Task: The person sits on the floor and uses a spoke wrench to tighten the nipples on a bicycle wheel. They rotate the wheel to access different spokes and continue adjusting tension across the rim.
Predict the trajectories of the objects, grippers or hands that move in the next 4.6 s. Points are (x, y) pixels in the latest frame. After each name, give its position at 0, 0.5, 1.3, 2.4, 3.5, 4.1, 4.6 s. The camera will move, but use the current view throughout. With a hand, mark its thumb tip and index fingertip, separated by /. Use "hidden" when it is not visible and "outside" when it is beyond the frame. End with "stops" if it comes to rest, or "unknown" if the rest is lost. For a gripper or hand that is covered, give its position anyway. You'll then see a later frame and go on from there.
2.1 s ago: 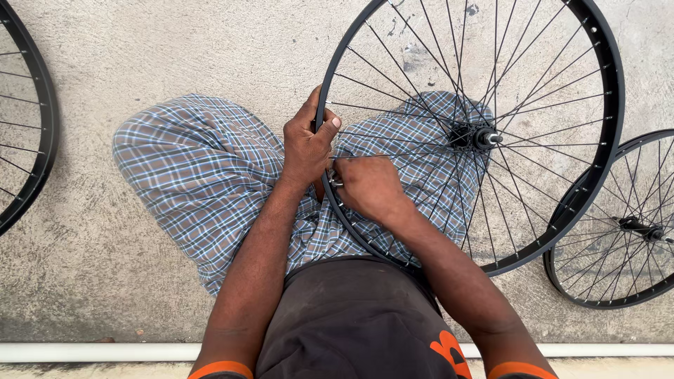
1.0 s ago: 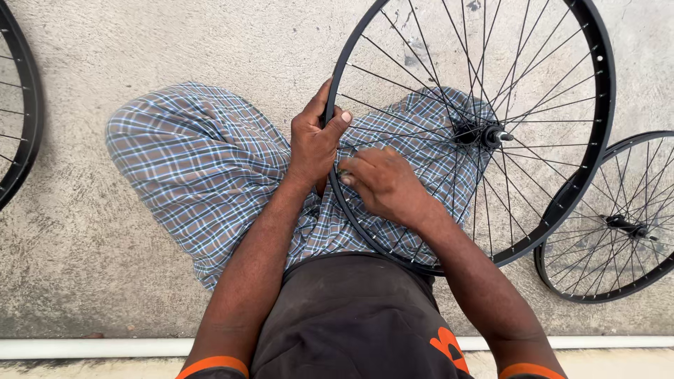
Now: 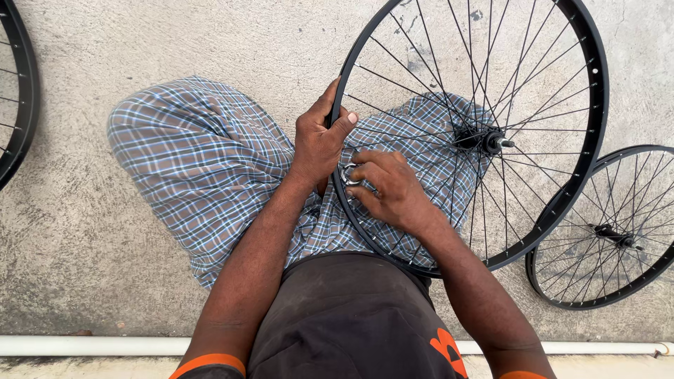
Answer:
round silver spoke wrench: (352, 175) (355, 175) (347, 177) (350, 173) (360, 187) (362, 159) (353, 172)
left hand: (356, 113)/(341, 77) (342, 111)/(331, 74) (344, 109)/(331, 73) (349, 103)/(338, 65) (357, 120)/(344, 80) (356, 94)/(346, 57) (350, 105)/(338, 66)
right hand: (349, 192)/(355, 176) (349, 180)/(354, 170) (353, 194)/(345, 160) (345, 188)/(353, 175) (363, 205)/(367, 197) (359, 164)/(366, 152) (356, 174)/(353, 166)

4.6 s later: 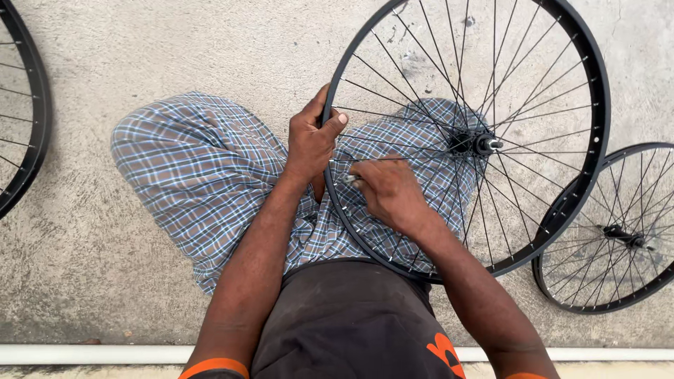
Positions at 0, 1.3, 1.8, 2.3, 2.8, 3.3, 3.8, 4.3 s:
round silver spoke wrench: (352, 179) (337, 182) (338, 186) (364, 173) (350, 181) (344, 181) (341, 183) (359, 168)
right hand: (355, 181)/(352, 172) (342, 197)/(347, 190) (341, 205)/(335, 173) (366, 186)/(364, 175) (360, 182)/(349, 164) (357, 183)/(353, 174) (354, 189)/(341, 166) (358, 178)/(360, 170)

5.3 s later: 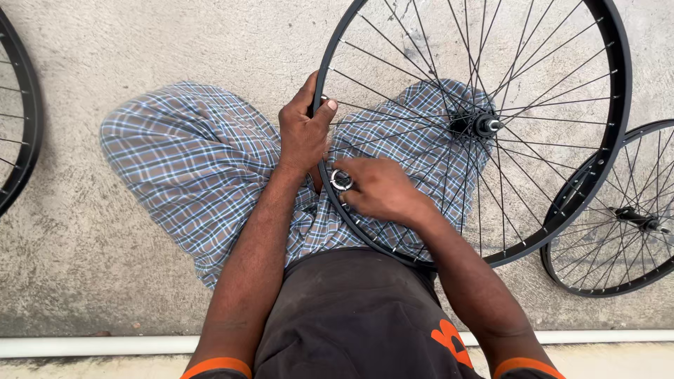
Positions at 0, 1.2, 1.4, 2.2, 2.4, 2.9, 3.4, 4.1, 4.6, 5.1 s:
round silver spoke wrench: (341, 179) (340, 176) (343, 175) (373, 173) (355, 175) (354, 178) (352, 177) (350, 149) (350, 159) (336, 160)
left hand: (337, 96)/(322, 62) (337, 96)/(324, 60) (341, 92)/(328, 56) (356, 93)/(341, 56) (355, 92)/(341, 55) (354, 96)/(341, 57) (353, 95)/(339, 55) (360, 63)/(347, 25) (342, 93)/(328, 61) (342, 90)/(331, 70)
right hand: (346, 195)/(338, 165) (351, 183)/(334, 155) (347, 192)/(342, 156) (373, 180)/(375, 168) (353, 180)/(354, 170) (364, 178)/(360, 170) (359, 183)/(360, 170) (349, 169)/(353, 156) (352, 164)/(346, 152) (344, 157)/(339, 152)

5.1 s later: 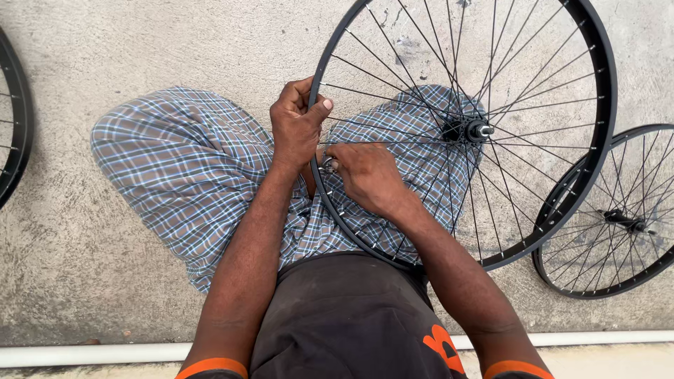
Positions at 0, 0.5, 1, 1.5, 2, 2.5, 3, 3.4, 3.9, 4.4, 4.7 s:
round silver spoke wrench: (330, 164) (329, 177) (339, 182) (340, 180) (337, 174) (355, 161) (345, 171) (347, 168) (347, 170) (343, 171) (352, 156)
left hand: (335, 95)/(324, 76) (334, 108)/(322, 85) (344, 118)/(330, 88) (344, 118)/(332, 89) (343, 112)/(330, 82) (338, 107)/(324, 72) (349, 105)/(335, 70) (347, 108)/(334, 75) (345, 107)/(331, 73) (343, 103)/(328, 70) (341, 92)/(324, 58)
right hand: (338, 161)/(333, 157) (335, 180)/(338, 171) (340, 200)/(341, 177) (342, 204)/(347, 187) (341, 192)/(340, 176) (358, 174)/(357, 164) (357, 173)/(352, 162) (347, 189)/(345, 175) (347, 190)/(348, 178) (341, 178)/(345, 167) (357, 166)/(356, 157)

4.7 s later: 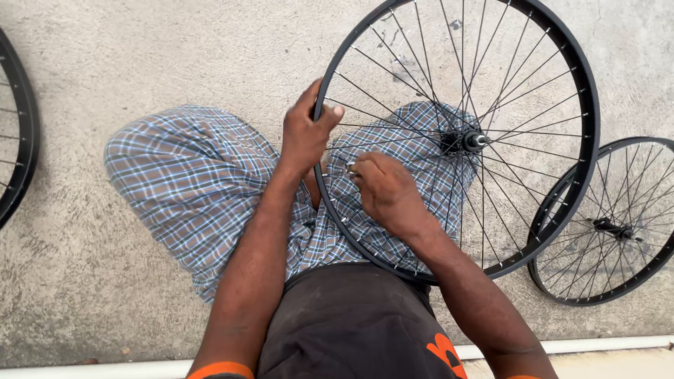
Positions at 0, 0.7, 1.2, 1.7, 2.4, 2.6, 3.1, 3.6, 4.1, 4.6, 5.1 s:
round silver spoke wrench: (353, 168) (332, 186) (337, 195) (340, 189) (351, 207) (349, 204) (355, 204) (347, 187) (341, 194) stops
left hand: (341, 108)/(324, 75) (340, 124)/(325, 88) (339, 133)/(324, 100) (340, 132)/(324, 98) (343, 123)/(328, 86) (345, 119)/(329, 82) (349, 120)/(334, 82) (353, 98)/(341, 56) (334, 115)/(322, 85) stops
right hand: (357, 178)/(357, 170) (342, 188)/(341, 176) (338, 202)/(341, 181) (339, 207)/(342, 195) (352, 223)/(347, 192) (355, 206)/(347, 190) (353, 220)/(351, 205) (346, 202)/(347, 190) (349, 195)/(340, 183) (336, 206)/(339, 186) (344, 213)/(343, 202)

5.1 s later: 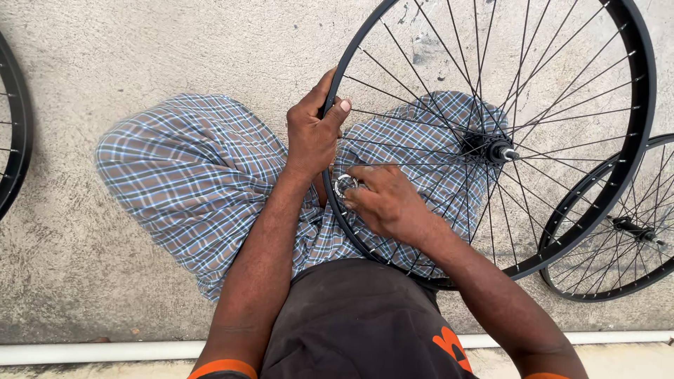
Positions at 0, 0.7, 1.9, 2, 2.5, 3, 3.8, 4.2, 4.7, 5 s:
round silver spoke wrench: (347, 186) (349, 189) (370, 177) (360, 181) (351, 178) (351, 182) (348, 177) (353, 179) (348, 181) (347, 180)
left hand: (349, 100)/(337, 66) (352, 103)/(338, 70) (361, 100)/(344, 63) (363, 103)/(347, 62) (362, 104)/(347, 61) (356, 106)/(341, 63) (355, 106)/(342, 62) (357, 105)/(344, 62) (352, 96)/(336, 51) (355, 91)/(339, 48)
right hand: (352, 205)/(351, 194) (346, 203)/(346, 175) (378, 180)/(372, 175) (369, 179)/(361, 175) (357, 176)/(357, 168) (355, 195)/(351, 171) (356, 185)/(356, 172) (352, 196)/(356, 189) (348, 182)/(353, 177) (348, 188)/(356, 178)

